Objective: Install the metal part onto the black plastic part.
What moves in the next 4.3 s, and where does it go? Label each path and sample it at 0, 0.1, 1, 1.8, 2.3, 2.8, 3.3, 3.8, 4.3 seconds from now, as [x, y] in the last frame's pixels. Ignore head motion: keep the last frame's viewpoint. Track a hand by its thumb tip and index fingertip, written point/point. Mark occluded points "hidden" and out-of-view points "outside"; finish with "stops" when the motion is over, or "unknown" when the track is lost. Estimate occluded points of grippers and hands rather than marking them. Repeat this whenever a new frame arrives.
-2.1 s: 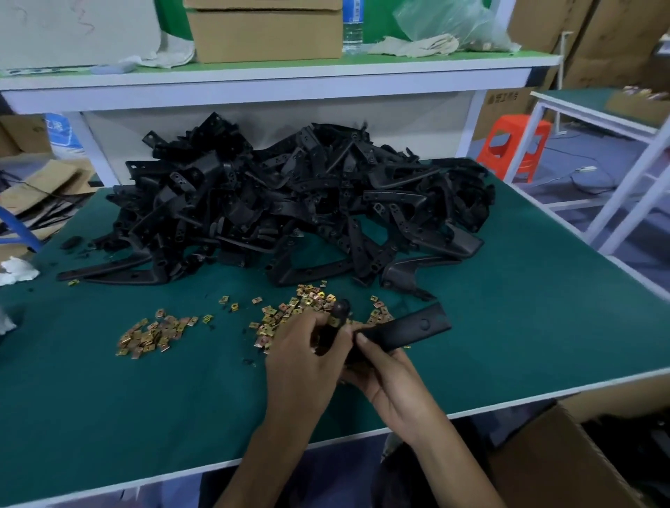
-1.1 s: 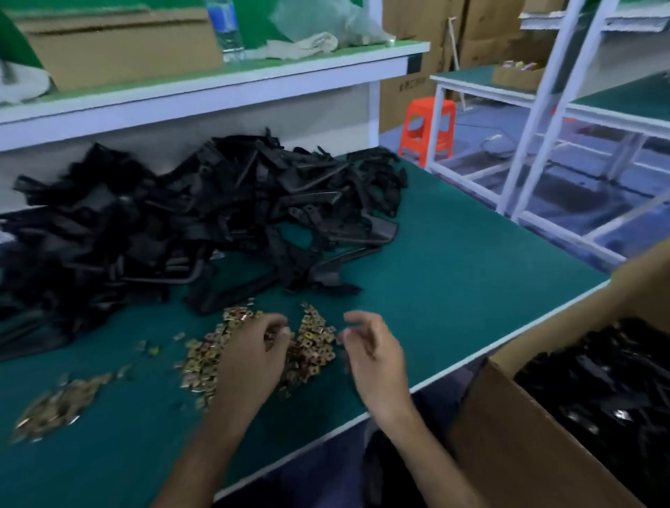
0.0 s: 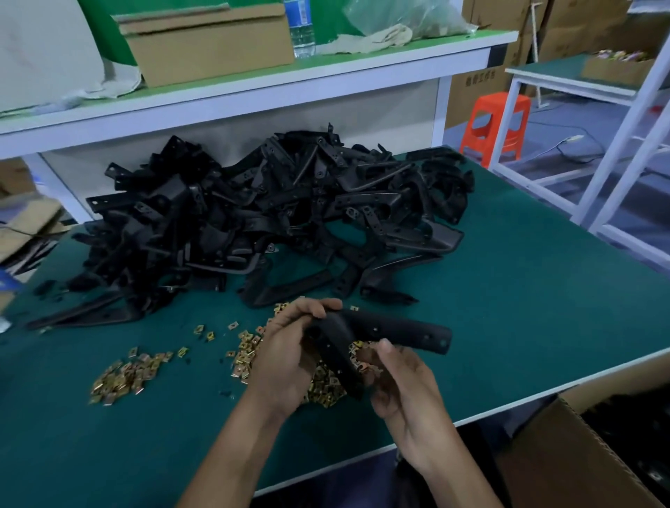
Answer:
black plastic bracket: [366, 330] [397, 354] [392, 346] [388, 352] [383, 353] [399, 347] [402, 352] [391, 353] [389, 353]
brass metal clip: hidden hidden [330, 363] [327, 367] [333, 371] [347, 358] [362, 349] [343, 369] [337, 375]
brass metal clip: hidden hidden hidden hidden hidden hidden [269, 334] [312, 342] [315, 346]
left hand: [324, 318]/[325, 320] [344, 323]/[349, 321] [323, 373]/[333, 358] [324, 374]/[322, 356] [328, 371]/[320, 349] [307, 350]/[314, 351] [270, 335]/[274, 339] [309, 348]/[317, 339] [313, 352]/[310, 338]
right hand: [374, 341]/[369, 351] [374, 341]/[366, 341] [358, 351]/[335, 348] [344, 374]/[332, 363] [337, 382]/[327, 369] [362, 339]/[333, 341] [365, 336]/[334, 347] [350, 345]/[325, 350] [345, 353]/[324, 352]

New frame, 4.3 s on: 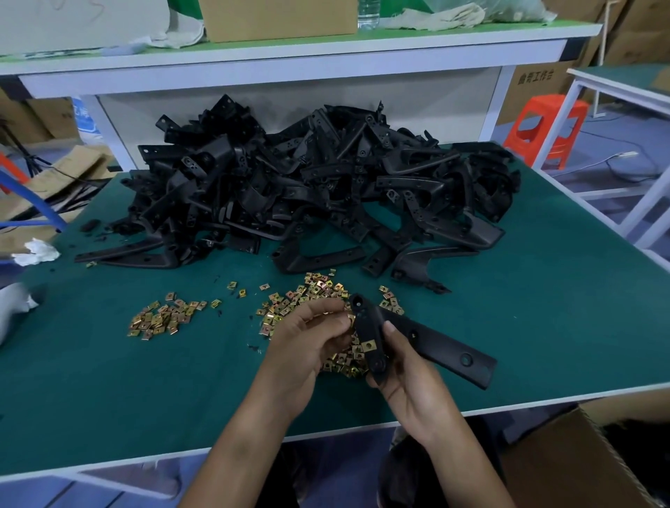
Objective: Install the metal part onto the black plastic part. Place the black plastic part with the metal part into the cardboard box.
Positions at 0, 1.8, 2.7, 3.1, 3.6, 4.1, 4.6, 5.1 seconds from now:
black plastic bracket: [419, 261] [419, 261] [405, 249] [462, 336] [475, 332] [437, 324] [415, 325] [414, 325]
brass metal clip: hidden hidden hidden hidden hidden [313, 295] [351, 313] [367, 330]
left hand: [347, 321]/[346, 307] [326, 287]/[326, 281] [400, 239]/[396, 224] [399, 321]/[413, 337] [384, 306]/[377, 309] [322, 295]/[322, 304] [340, 312]/[352, 309] [366, 330]/[373, 329]
right hand: [378, 327]/[356, 323] [565, 369]/[559, 368] [419, 336]/[415, 337] [447, 318]/[441, 312] [464, 323]/[453, 312] [413, 315]/[404, 305] [395, 328]/[386, 315] [391, 330]/[384, 314]

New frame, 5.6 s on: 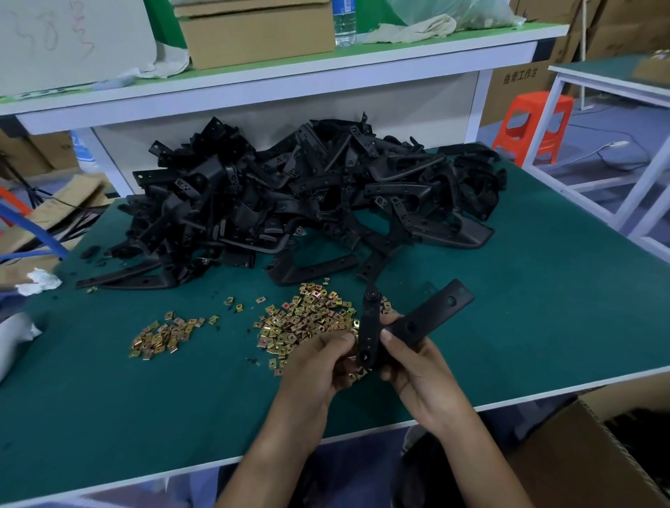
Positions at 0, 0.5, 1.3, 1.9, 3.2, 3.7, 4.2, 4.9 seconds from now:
black plastic bracket: [404, 329] [396, 331] [426, 322] [414, 322] [394, 331] [510, 366] hidden hidden
black plastic bracket: [304, 270] [304, 270] [304, 270] [304, 270] [304, 270] [304, 270] [304, 270] [324, 254]
brass metal clip: [353, 340] [345, 346] [385, 327] [375, 341] [356, 359] [458, 391] hidden hidden
brass metal clip: hidden hidden hidden [367, 310] [356, 325] [459, 352] hidden hidden
left hand: [351, 337]/[359, 339] [342, 347]/[345, 346] [358, 315]/[357, 311] [360, 313]/[366, 306] [356, 324]/[357, 303] [358, 341]/[368, 335] [261, 274]/[243, 280] [300, 253]/[299, 261]
right hand: [379, 336]/[377, 322] [371, 339]/[373, 327] [398, 323]/[396, 309] [389, 327]/[383, 311] [371, 337]/[369, 329] [476, 372]/[464, 353] [533, 359]/[520, 353] [406, 323]/[400, 330]

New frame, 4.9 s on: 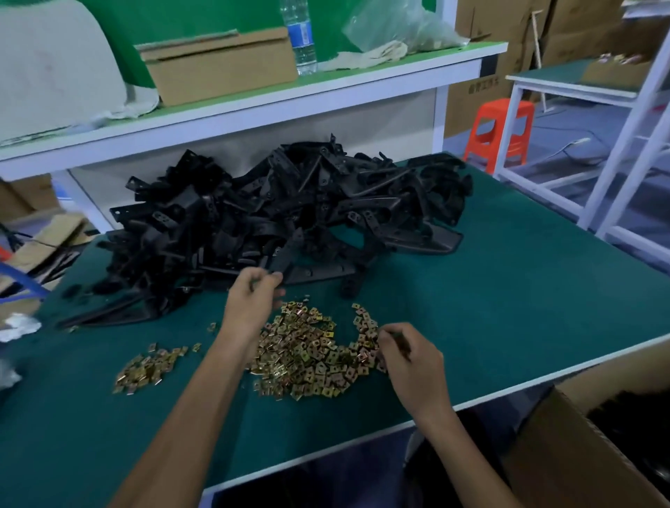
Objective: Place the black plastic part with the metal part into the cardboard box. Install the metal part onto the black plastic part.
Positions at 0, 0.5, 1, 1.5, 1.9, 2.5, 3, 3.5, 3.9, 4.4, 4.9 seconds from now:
black plastic bracket: [298, 272] [413, 337] [410, 332] [372, 339] [365, 342] [362, 342] [358, 344] [345, 345] [371, 346] [371, 346] [377, 341]
brass metal clip: hidden hidden hidden [294, 340] [313, 350] [311, 355] [312, 365] [311, 376] [314, 367] [317, 358] [320, 349]
left hand: [275, 273]/[274, 281] [342, 334]/[343, 358] [322, 352]/[317, 347] [289, 345]/[297, 330] [309, 352]/[315, 341] [312, 364]/[317, 347] [313, 371]/[314, 350] [310, 380]/[312, 349] [330, 361]/[316, 344] [308, 343]/[315, 356] [230, 331]/[230, 331]
right hand: [381, 331]/[375, 339] [392, 322]/[380, 321] [405, 305]/[380, 326] [331, 347]/[338, 350] [333, 345]/[334, 350] [326, 350]/[332, 356] [323, 353]/[333, 362] [314, 356]/[325, 366] [337, 345]/[329, 350] [341, 342]/[335, 346] [342, 342]/[339, 343]

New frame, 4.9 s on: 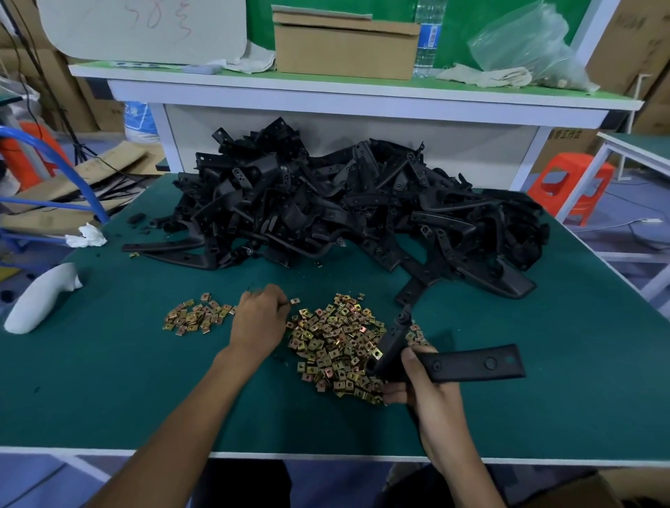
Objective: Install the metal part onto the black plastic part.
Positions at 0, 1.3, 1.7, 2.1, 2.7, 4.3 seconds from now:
brass metal clip: [377, 354] hidden hidden [385, 372] [384, 370] [383, 376]
brass metal clip: [285, 303] [378, 345] [374, 347] [302, 318] hidden hidden
left hand: [284, 305]/[284, 306] [399, 363]/[395, 365] [369, 348]/[376, 354] [300, 316]/[305, 334] [334, 320]/[328, 318] [378, 345]/[385, 337]
right hand: [404, 356]/[395, 354] [398, 353]/[391, 375] [399, 352]/[389, 374] [413, 351]/[400, 368] stops

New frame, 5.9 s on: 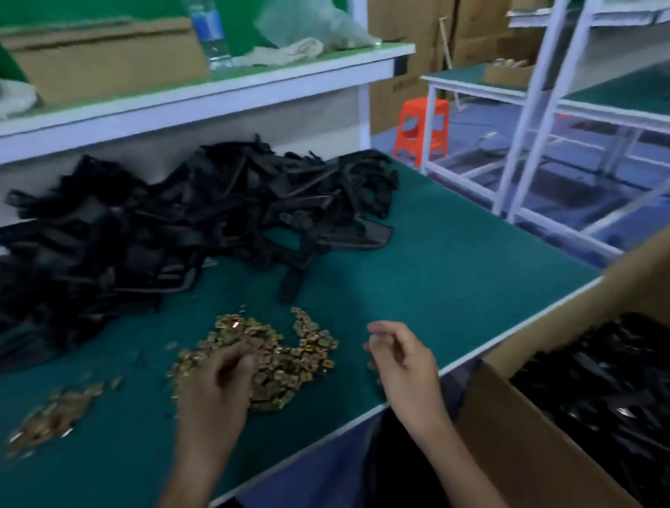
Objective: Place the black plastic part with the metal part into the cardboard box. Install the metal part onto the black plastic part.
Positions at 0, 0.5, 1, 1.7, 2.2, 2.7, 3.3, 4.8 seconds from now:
black plastic bracket: [299, 264] [290, 260] [338, 333] [365, 320] [331, 337] [324, 345] stops
brass metal clip: hidden hidden hidden hidden [247, 340] [234, 337] [235, 330] [221, 334]
left hand: [249, 356]/[254, 351] [288, 282]/[279, 272] [349, 368]/[338, 345] [295, 341]/[288, 342] [248, 338]/[245, 343] [228, 340]/[233, 335] [229, 336]/[240, 325] [216, 340]/[225, 335]
right hand: [372, 336]/[365, 331] [334, 344]/[333, 345] [314, 320]/[329, 292] [347, 305]/[330, 314] [297, 343]/[297, 332] [287, 348]/[281, 345] stops

